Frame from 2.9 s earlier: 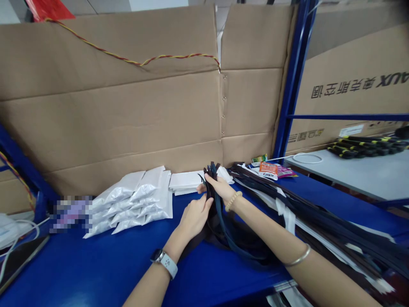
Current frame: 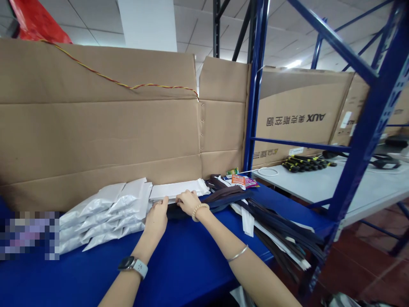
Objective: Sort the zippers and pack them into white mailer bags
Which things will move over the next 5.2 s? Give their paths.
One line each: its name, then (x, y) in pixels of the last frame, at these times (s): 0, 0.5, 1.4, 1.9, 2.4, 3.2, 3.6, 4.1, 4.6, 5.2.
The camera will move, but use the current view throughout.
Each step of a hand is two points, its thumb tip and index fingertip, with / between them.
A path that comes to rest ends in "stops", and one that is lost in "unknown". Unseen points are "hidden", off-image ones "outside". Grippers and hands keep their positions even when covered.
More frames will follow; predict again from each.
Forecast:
dark brown zipper: (208, 198) (211, 195) (208, 200) (194, 185) (164, 192) (156, 201) (161, 199) (203, 206) (201, 243) (214, 236)
left hand: (163, 210)/(168, 204) (168, 199)/(170, 200) (170, 199)/(170, 203) (151, 189)/(151, 190) (121, 186)/(120, 185) (178, 203)/(178, 209) (175, 202)/(176, 209) (148, 227)/(148, 235) (128, 252)/(121, 262) (152, 221)/(160, 218)
right hand: (178, 203)/(177, 204) (186, 193)/(185, 194) (173, 201)/(174, 209) (198, 184)/(200, 189) (205, 181)/(208, 186) (176, 197)/(185, 199) (187, 184)/(194, 183) (239, 183)/(246, 183) (240, 201)/(243, 200) (175, 224)/(174, 218)

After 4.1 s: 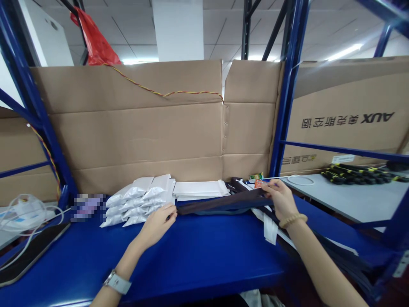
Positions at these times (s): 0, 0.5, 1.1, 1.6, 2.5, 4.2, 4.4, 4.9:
dark brown zipper: (224, 201) (223, 236) (218, 233) stops
teal-blue zipper: hidden hidden (229, 204) (228, 205) (231, 207) (200, 194) (201, 198) (197, 223)
left hand: (174, 213)/(174, 220) (158, 230)/(153, 236) (176, 210)/(183, 209) (181, 214)/(183, 214) (192, 209)/(191, 208) (148, 192)/(148, 193) (149, 192)/(148, 193) (197, 214)/(196, 213)
right hand: (262, 185)/(271, 186) (262, 204)/(266, 204) (196, 216)/(195, 211) (201, 214)/(199, 216) (197, 213)/(196, 212) (252, 192)/(253, 198) (249, 192)/(251, 198) (216, 203)/(222, 217)

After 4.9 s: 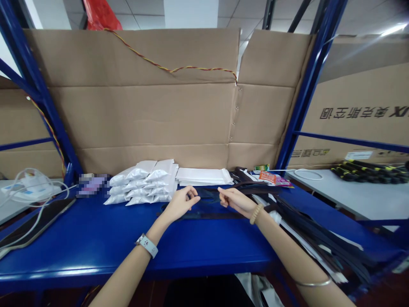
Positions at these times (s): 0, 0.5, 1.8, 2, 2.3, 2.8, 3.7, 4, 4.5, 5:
teal-blue zipper: (198, 206) (165, 214) (169, 211) (169, 210) (168, 211) (189, 203) (227, 192) (229, 195) (231, 212) (233, 211)
left hand: (199, 198)/(198, 197) (209, 207)/(207, 209) (204, 204)/(203, 209) (205, 203)/(205, 208) (205, 202)/(204, 206) (204, 203)/(203, 209) (176, 200)/(173, 207) (177, 207)/(173, 213) (178, 215)/(176, 217) (181, 214)/(182, 213)
right hand: (220, 188)/(225, 203) (214, 197)/(224, 208) (208, 204)/(208, 206) (210, 202)/(211, 204) (212, 198)/(214, 199) (230, 186)/(231, 188) (284, 182)/(284, 183) (289, 183)/(289, 185) (293, 181)/(309, 180) (217, 189)/(213, 186)

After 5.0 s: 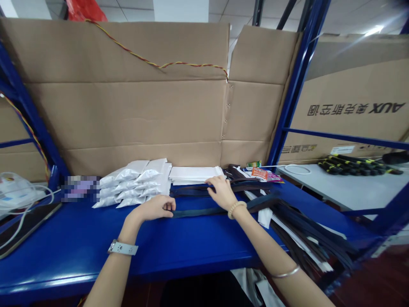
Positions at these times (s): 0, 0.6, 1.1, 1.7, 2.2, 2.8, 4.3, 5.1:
teal-blue zipper: (220, 211) (206, 217) stops
navy blue zipper: hidden hidden (231, 187) (226, 192) stops
left hand: (173, 215)/(174, 214) (174, 198)/(174, 202) (182, 191)/(182, 202) (183, 188)/(180, 198) (189, 192)/(185, 201) (191, 195)/(186, 202) (191, 199)/(181, 205) (184, 190)/(178, 201)
right hand: (210, 188)/(206, 185) (203, 189)/(201, 191) (208, 184)/(205, 185) (191, 198)/(192, 205) (188, 200)/(190, 209) (190, 204)/(191, 208) (188, 206)/(191, 209) (196, 198)/(197, 204)

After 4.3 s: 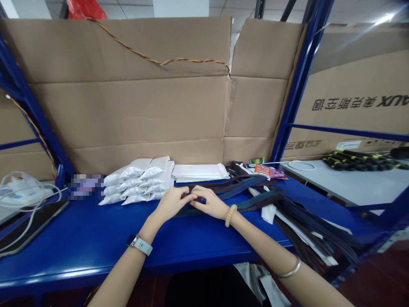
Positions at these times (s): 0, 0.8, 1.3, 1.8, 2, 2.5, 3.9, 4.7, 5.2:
navy blue zipper: (229, 191) (225, 189) (196, 177) (179, 189) (187, 202) (171, 212) (145, 224) (217, 181) (224, 187)
left hand: (195, 195)/(185, 201) (188, 187)/(182, 197) (137, 171)/(140, 185) unknown
right hand: (192, 202)/(195, 205) (199, 195)/(201, 200) (227, 176)/(230, 182) (230, 174)/(233, 182) (216, 179)/(222, 187) (199, 194)/(208, 204) (202, 196)/(207, 189) (265, 169)/(275, 169) (295, 181)/(316, 181)

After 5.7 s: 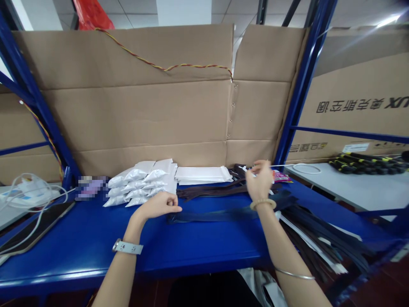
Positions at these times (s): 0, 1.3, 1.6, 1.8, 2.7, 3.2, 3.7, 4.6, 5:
dark brown zipper: hidden (232, 188) (232, 189) (231, 190) (231, 193) (231, 193) (208, 184) (188, 217) (191, 221)
left hand: (182, 210)/(177, 212) (190, 193)/(187, 195) (189, 191)/(187, 198) (189, 191)/(188, 198) (197, 198)/(193, 209) (198, 198)/(192, 209) (170, 180)/(170, 188) (193, 198)/(184, 205) (199, 199)/(195, 201)
right hand: (249, 174)/(253, 166) (209, 187)/(208, 190) (207, 190)/(204, 190) (202, 198)/(201, 198) (199, 202)/(199, 208) (199, 201)/(204, 208) (221, 184)/(225, 192) (216, 179)/(221, 191) (210, 184)/(213, 200)

